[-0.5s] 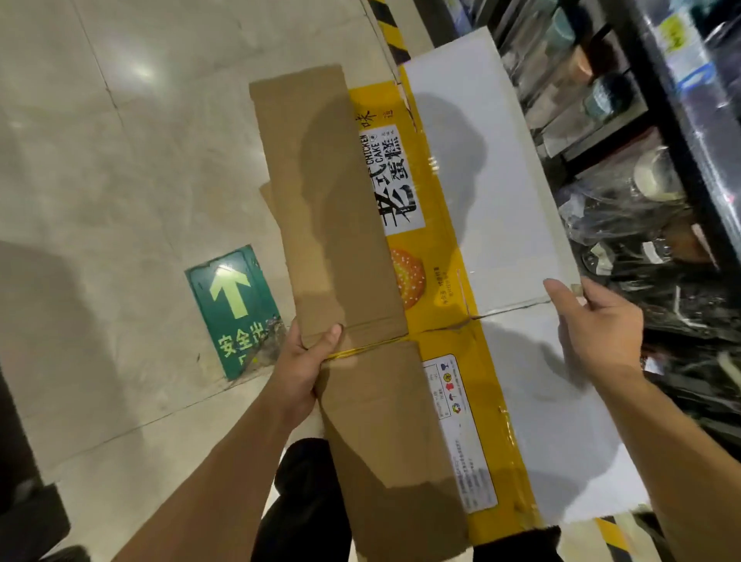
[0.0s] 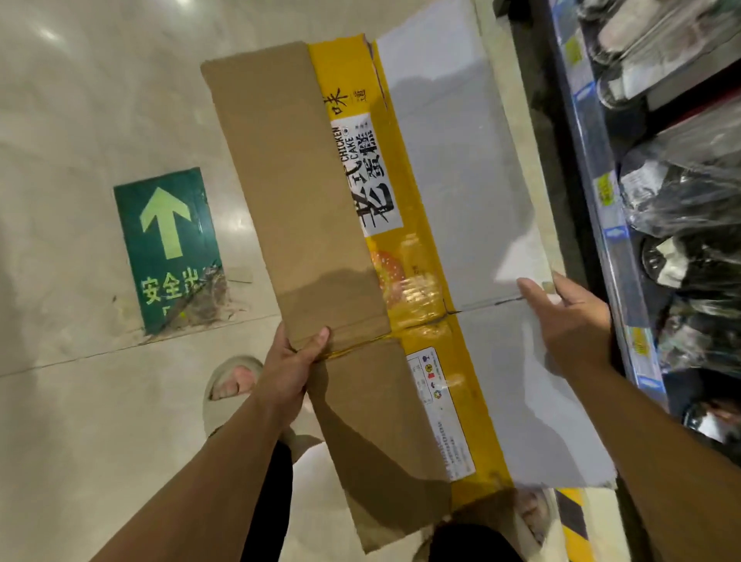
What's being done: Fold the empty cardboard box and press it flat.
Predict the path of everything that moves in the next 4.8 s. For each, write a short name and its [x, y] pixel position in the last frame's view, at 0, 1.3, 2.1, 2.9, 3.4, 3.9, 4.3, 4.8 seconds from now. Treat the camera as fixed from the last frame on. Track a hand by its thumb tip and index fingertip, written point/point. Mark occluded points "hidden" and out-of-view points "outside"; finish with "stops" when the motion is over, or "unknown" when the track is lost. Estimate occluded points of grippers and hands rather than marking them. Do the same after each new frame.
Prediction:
flattened yellow, white and brown cardboard box: [411, 290] [378, 270] [384, 271] hidden hidden hidden hidden hidden
left hand: [330, 332]/[318, 314] [310, 308]/[297, 326] [320, 315]/[298, 312] unknown
right hand: [528, 276]/[528, 285] [461, 279]/[498, 280] [477, 284]/[483, 289] unknown

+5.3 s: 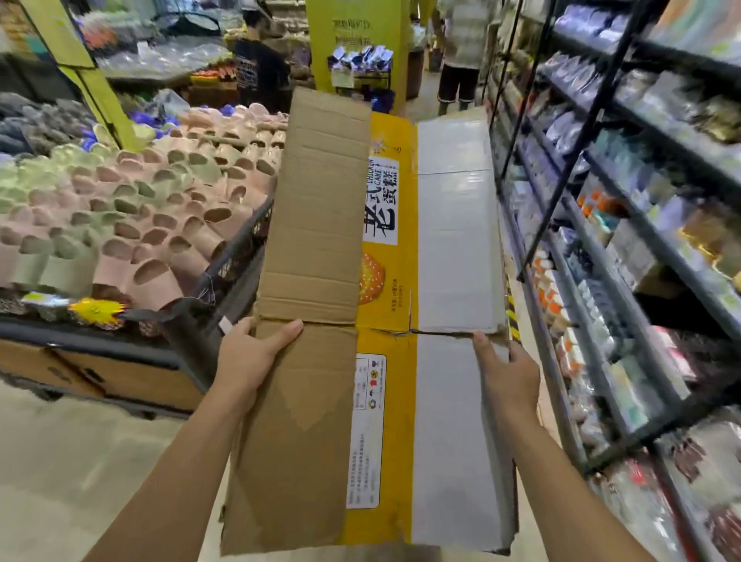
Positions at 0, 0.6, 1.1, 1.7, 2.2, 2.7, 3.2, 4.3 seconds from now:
flattened yellow, white and brown cardboard box: [382, 313] [361, 198] [364, 162] [364, 145] [368, 167] [370, 223] [366, 249] [365, 266]
left hand: [300, 321]/[277, 322] [315, 195]/[304, 204] [331, 160]/[322, 164] [338, 144]/[331, 151] [346, 167]/[339, 171] [351, 221]/[344, 225] [348, 249]/[341, 253] [345, 267]/[335, 267]
right hand: [481, 330]/[481, 346] [418, 205]/[422, 216] [406, 169]/[407, 179] [395, 149]/[396, 154] [394, 170]/[395, 175] [393, 225]/[394, 231] [389, 252]/[390, 257] [383, 273]/[394, 274]

